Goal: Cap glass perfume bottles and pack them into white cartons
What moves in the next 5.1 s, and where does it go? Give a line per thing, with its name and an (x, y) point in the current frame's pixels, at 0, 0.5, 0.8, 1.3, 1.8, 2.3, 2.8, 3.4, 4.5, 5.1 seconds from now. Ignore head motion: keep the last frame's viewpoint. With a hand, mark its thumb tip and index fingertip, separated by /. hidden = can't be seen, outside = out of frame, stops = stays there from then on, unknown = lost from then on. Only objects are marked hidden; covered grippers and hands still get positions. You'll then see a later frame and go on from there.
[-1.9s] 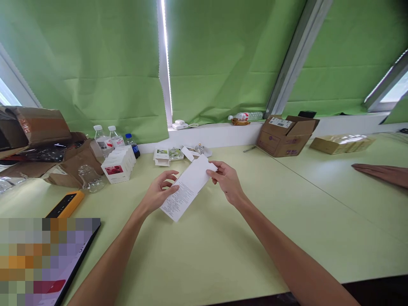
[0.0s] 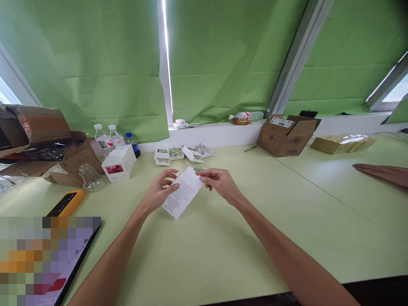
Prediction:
white printed carton: (182, 193) (182, 193) (181, 194) (181, 194) (180, 195) (181, 186) (186, 183) (186, 183) (187, 183) (170, 192)
left hand: (179, 184)/(179, 173) (179, 184)/(179, 173) (180, 183)/(179, 173) (180, 183)/(179, 174) (179, 184)/(179, 174) (177, 180)/(174, 171) (180, 183)/(175, 176) (175, 176)/(178, 177) (183, 185)/(177, 169) (168, 178)/(160, 172)

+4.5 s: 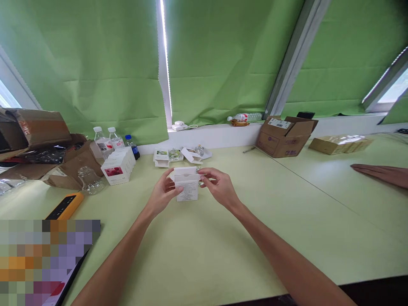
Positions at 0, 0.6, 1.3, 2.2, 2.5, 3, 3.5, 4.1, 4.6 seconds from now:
white printed carton: (186, 184) (169, 194) (151, 191) stops
round glass perfume bottle: (202, 181) (202, 181) (199, 176) (184, 191) stops
shiny perfume cap: hidden hidden hidden (202, 176) (202, 176) (202, 181) (203, 184) stops
left hand: (182, 187)/(177, 170) (167, 180)/(160, 174) (174, 191)/(179, 183) (185, 195)/(183, 183) (185, 195)/(183, 185) (185, 195)/(183, 185) (185, 195)/(183, 184) (183, 188)/(179, 179) (181, 186)/(178, 178)
right hand: (202, 177)/(198, 173) (206, 176)/(201, 173) (203, 181)/(204, 177) (193, 191)/(189, 187) (204, 180)/(202, 168) (203, 184)/(198, 179) (204, 188)/(199, 185) (207, 191)/(201, 191) (206, 190)/(199, 183)

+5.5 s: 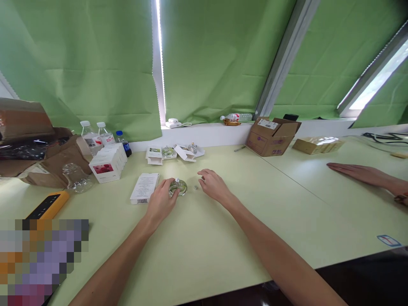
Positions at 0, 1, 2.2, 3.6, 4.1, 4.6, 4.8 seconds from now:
round glass perfume bottle: (179, 187) (179, 187) (180, 189) (185, 193) stops
small silver spray nozzle: (197, 188) (194, 186) (189, 181) (184, 182) stops
left hand: (178, 190)/(176, 181) (178, 190)/(177, 181) (178, 190)/(179, 183) (184, 194)/(185, 186) stops
right hand: (203, 180)/(197, 175) (198, 189)/(194, 189) (191, 184)/(187, 181) (188, 183)/(184, 179) (188, 184)/(183, 180) stops

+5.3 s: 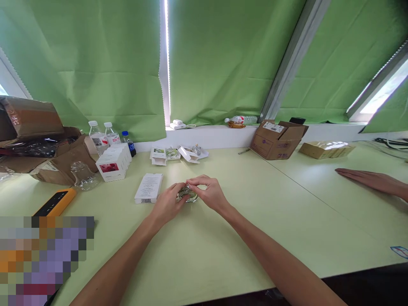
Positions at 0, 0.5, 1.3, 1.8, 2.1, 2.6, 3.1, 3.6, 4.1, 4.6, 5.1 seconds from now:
right hand: (192, 187)/(187, 183) (192, 187)/(186, 185) (192, 187)/(188, 185) (192, 188)/(188, 188) (192, 188)/(188, 186) (193, 188)/(193, 191) (193, 188)/(192, 191) (194, 187)/(191, 191) (194, 188)/(192, 189) stops

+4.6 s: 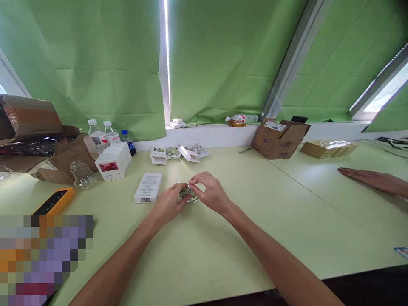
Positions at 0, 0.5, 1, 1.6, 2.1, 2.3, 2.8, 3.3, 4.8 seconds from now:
shiny perfume cap: hidden hidden hidden hidden hidden (206, 180) (209, 179) (208, 180) (196, 183)
right hand: (193, 186)/(191, 187) (193, 186)/(190, 186) (193, 185)/(190, 185) (195, 184)/(191, 184) (205, 173)/(201, 174) (207, 174)/(204, 175) (209, 181)/(206, 178) (208, 182)/(204, 179) (199, 183)/(196, 181)

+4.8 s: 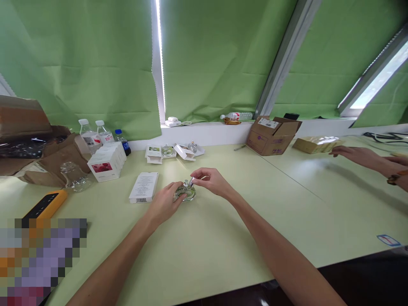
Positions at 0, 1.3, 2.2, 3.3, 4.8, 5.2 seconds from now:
shiny perfume cap: (191, 181) (193, 178) (188, 173) (186, 179) stops
left hand: (185, 195)/(185, 187) (185, 195)/(185, 186) (185, 195)/(185, 187) (185, 195)/(186, 188) (184, 192)/(187, 178) (184, 193)/(186, 178)
right hand: (194, 181)/(192, 179) (194, 180)/(190, 175) (193, 176)/(192, 170) (190, 180)/(189, 177) (191, 179)/(186, 178) (190, 179)/(187, 180)

